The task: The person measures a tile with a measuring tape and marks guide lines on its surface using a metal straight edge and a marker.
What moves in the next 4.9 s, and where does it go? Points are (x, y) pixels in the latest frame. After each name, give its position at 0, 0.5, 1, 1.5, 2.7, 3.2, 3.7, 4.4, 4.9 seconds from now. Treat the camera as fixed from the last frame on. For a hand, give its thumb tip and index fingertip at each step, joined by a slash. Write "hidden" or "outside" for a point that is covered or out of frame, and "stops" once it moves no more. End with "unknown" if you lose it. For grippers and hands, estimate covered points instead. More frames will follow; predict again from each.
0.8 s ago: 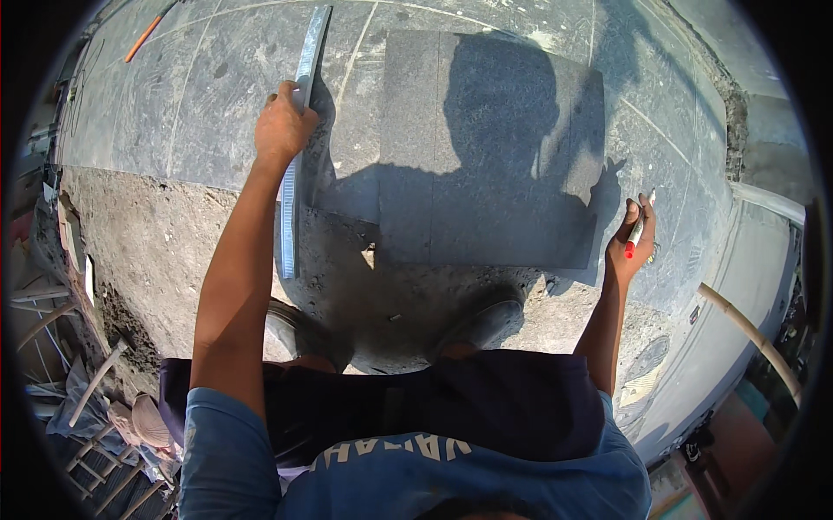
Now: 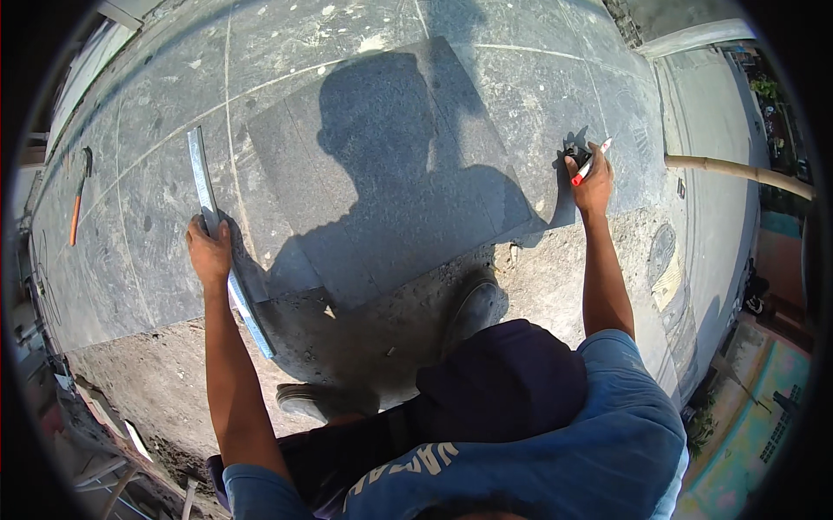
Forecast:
white marker pen: (591, 162) (589, 159) (588, 159) (583, 153) (448, 156) (527, 130) (388, 246) (411, 236) (298, 165)
red marker cap: (577, 181) (573, 175) (571, 174) (567, 173) (436, 224) (366, 197) (280, 168) (346, 176) (227, 140)
left hand: (221, 223)/(195, 215) (215, 223)/(190, 217) (219, 222)/(194, 218) (232, 196)/(205, 191) (443, 222)/(439, 217) (411, 186)/(420, 183) (257, 166)/(280, 150) (324, 175)/(345, 158) (215, 140)/(227, 123)
right hand: (566, 159)/(588, 143) (564, 157)/(587, 143) (565, 156)/(589, 142) (557, 147)/(585, 133) (405, 173)/(436, 161) (542, 141)/(513, 115) (379, 278)/(356, 229) (384, 243)/(374, 227) (379, 260)/(357, 115)

